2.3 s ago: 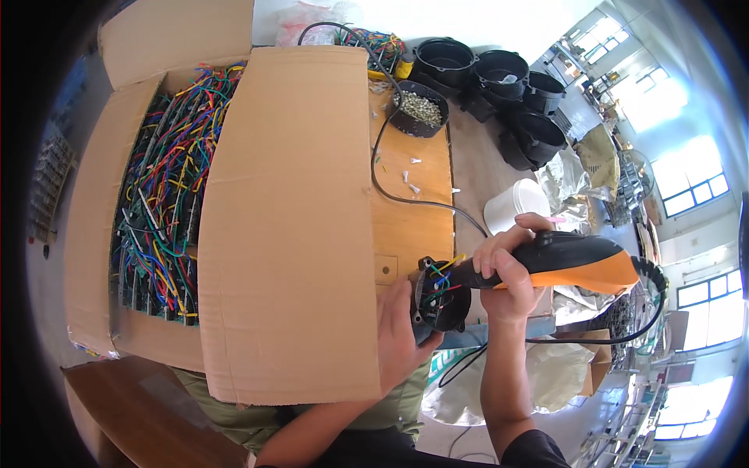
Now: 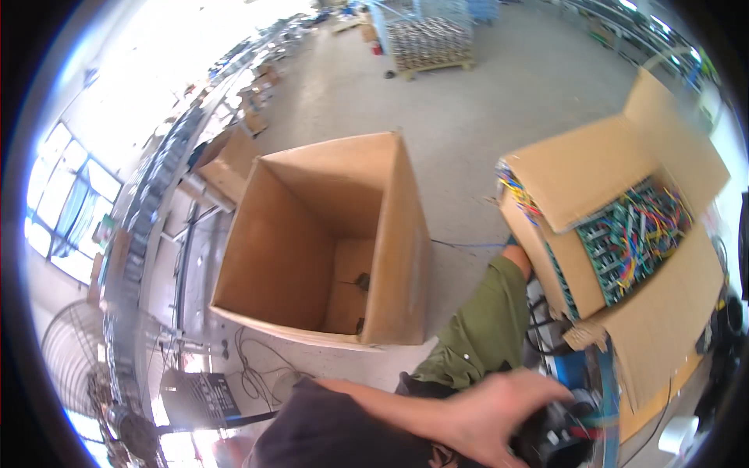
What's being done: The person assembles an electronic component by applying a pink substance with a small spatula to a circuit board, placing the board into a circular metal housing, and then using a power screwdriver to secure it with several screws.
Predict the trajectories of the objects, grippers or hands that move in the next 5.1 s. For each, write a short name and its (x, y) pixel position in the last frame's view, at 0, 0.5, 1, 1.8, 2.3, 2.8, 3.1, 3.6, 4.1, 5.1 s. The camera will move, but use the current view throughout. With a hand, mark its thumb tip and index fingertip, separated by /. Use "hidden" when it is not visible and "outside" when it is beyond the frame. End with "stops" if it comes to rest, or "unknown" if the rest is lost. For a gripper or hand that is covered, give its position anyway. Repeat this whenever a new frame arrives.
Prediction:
round black housing with wired board: (557, 433) (328, 226) (352, 241) hidden hidden hidden hidden hidden hidden hidden
green circuit board with colored wires: hidden hidden hidden hidden (660, 269) (646, 256) (648, 267) (646, 272) (657, 295) (686, 330)
green circuit board with colored wires: hidden hidden hidden hidden (653, 260) (638, 248) (642, 257) (648, 273) (654, 289) (642, 247)
left hand: (544, 440)/(567, 386) (345, 222)/(334, 231) (318, 169)/(316, 169) (605, 239)/(636, 206) (633, 271)/(687, 242) (628, 273)/(672, 217) (636, 271)/(680, 226) (642, 287)/(681, 240) (649, 309)/(692, 272) (637, 272)/(665, 235)

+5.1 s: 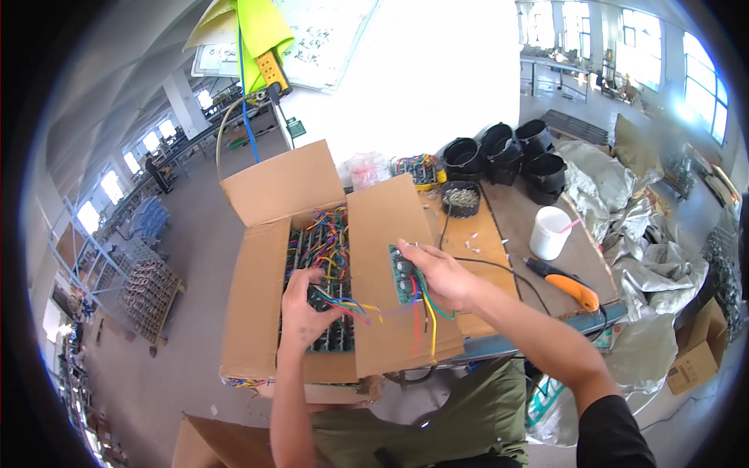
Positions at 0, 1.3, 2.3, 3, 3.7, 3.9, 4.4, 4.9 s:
green circuit board with colored wires: (405, 275) (476, 321) (449, 323) (437, 332) (444, 326) (442, 325) (441, 327) (459, 323)
left hand: (344, 309)/(321, 270) (494, 344)/(462, 299) (435, 323)/(457, 307) (414, 323)/(434, 304) (424, 319)/(431, 300) (420, 321)/(432, 303) (410, 316)/(439, 303) (435, 313)/(455, 313)
right hand: (400, 240)/(385, 260) (488, 249)/(467, 278) (462, 340)/(477, 323) (455, 338)/(461, 328) (458, 307)/(472, 295) (453, 310)/(463, 309) (454, 313)/(468, 309) (468, 300)/(484, 287)

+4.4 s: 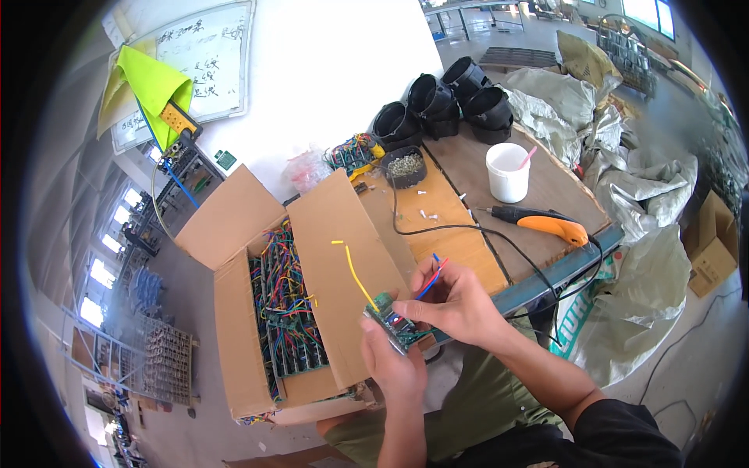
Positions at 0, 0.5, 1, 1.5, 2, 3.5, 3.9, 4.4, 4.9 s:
green circuit board with colored wires: (396, 323) (413, 313) (480, 284) (466, 255) (474, 235) (474, 226) (469, 246) (461, 257) (454, 262)
small pink spatula: (527, 158) (527, 158) (527, 158) (517, 147) (533, 144) (535, 167) (510, 228) (502, 256) (496, 251)
left hand: (359, 320)/(390, 295) (384, 310)/(413, 299) (487, 300)/(478, 269) (480, 254)/(483, 240) (486, 234)/(479, 222) (483, 225)/(473, 209) (476, 246)/(460, 217) (462, 251)/(450, 224) (458, 253)/(442, 228)
right hand: (402, 306)/(419, 296) (413, 287)/(429, 266) (506, 261)/(504, 277) (511, 148)/(520, 148) (552, 132)/(548, 136) (559, 171)/(555, 172) (535, 220)/(533, 218) (526, 244)/(522, 244) (523, 247)/(518, 249)

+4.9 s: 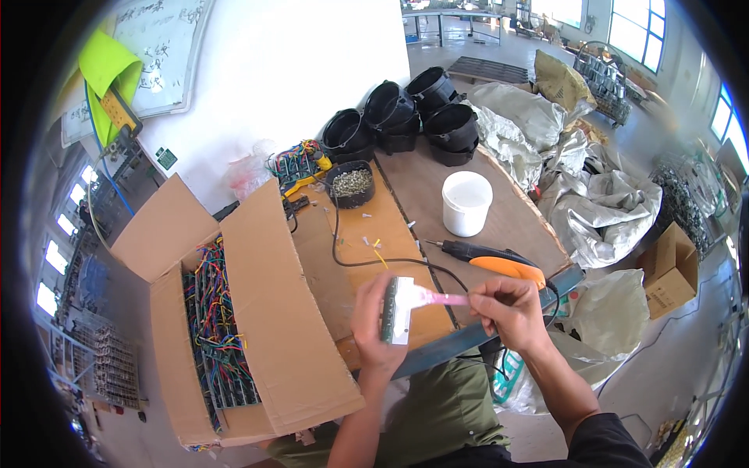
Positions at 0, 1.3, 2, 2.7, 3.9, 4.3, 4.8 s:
round black metal housing: hidden hidden hidden (568, 359) (402, 327) (397, 323) (397, 323)
green circuit board with colored wires: (397, 310) (424, 314) (415, 346) (411, 392) (424, 412) (418, 356) (436, 329)
small pink spatula: (445, 300) (476, 185) stops
white woven sack with green lettering: (579, 333) (596, 339) (560, 355) (539, 357) stops
left hand: (401, 300)/(385, 273) (431, 319)/(443, 314) (430, 349)/(417, 342) (423, 400)/(416, 386) (438, 419)/(440, 409) (429, 354)/(433, 339) (492, 374)/(455, 348)
right hand: (475, 300)/(469, 301) (607, 292)/(608, 295) (570, 358)/(570, 359) (568, 366)/(574, 362) (441, 309)/(447, 319) (466, 416)/(490, 327) (489, 304)/(487, 306)

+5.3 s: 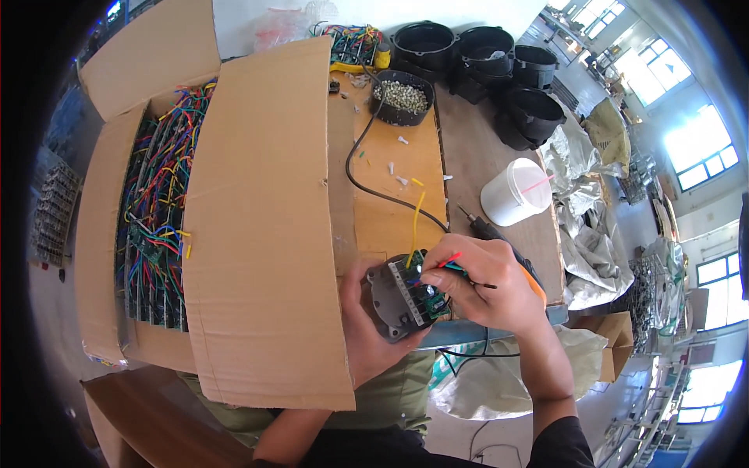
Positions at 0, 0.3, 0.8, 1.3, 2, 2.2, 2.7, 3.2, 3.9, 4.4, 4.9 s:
orange and black power screwdriver: (515, 257) (515, 257) (515, 257) (515, 257) (515, 257) (515, 257) (515, 257) (515, 257) (506, 268) (547, 301) (575, 406)
green circuit board with colored wires: (419, 292) (415, 294) (403, 297) (399, 297) (402, 296) stops
left hand: (432, 331)/(369, 257) (426, 332)/(368, 258) (425, 332)/(373, 256) (424, 333)/(372, 258) (426, 332)/(373, 266) (429, 339)/(366, 261) (408, 404)/(401, 382) (436, 380)/(453, 390) (414, 381)/(427, 378) (380, 380)/(388, 393) (388, 359)/(401, 364)
right hand: (427, 279)/(437, 269) (419, 279)/(430, 269) (406, 286)/(418, 275) (407, 297)/(418, 287) (450, 314)/(462, 197) (451, 116)/(451, 111) (405, 90)/(402, 86) (506, 174)/(507, 179) (518, 249)/(482, 248) (538, 281)/(530, 276) (580, 409)/(614, 362)

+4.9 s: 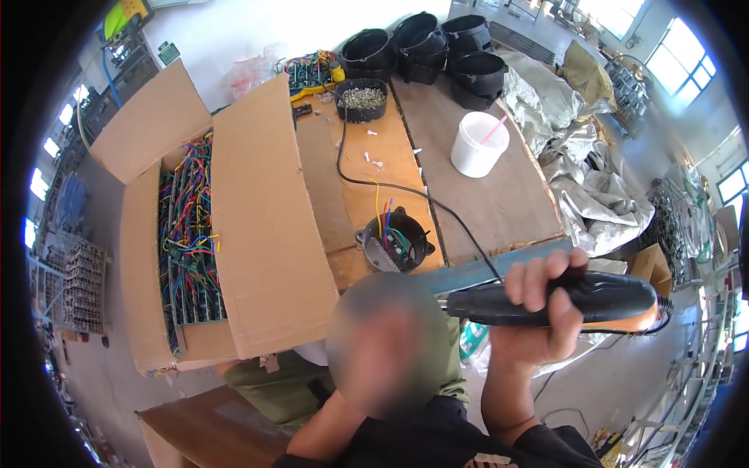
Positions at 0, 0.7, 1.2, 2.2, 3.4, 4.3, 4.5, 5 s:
orange and black power screwdriver: (556, 301) (528, 311) (518, 282) (418, 193) (433, 193) (433, 201) (414, 210) (417, 187)
round black metal housing: (394, 243) (394, 243) (394, 243) (387, 265) (379, 255) (362, 237) (369, 244) (380, 258)
small metal screw: hidden (416, 312) (396, 316) hidden hidden hidden hidden hidden
left hand: (391, 306)/(403, 309) (400, 304)/(415, 309) (377, 310)/(393, 309) (426, 271)/(354, 236) (419, 267)/(371, 239) (388, 308)/(363, 284) (354, 311)/(356, 303) (412, 323)/(408, 284)
right hand: (562, 303)/(584, 248) (562, 333)/(558, 263) (535, 289)/(527, 229) (353, 224)/(346, 187) (371, 222)/(368, 191) (365, 224)/(359, 195) (351, 228)/(347, 204) (359, 224)/(352, 196)

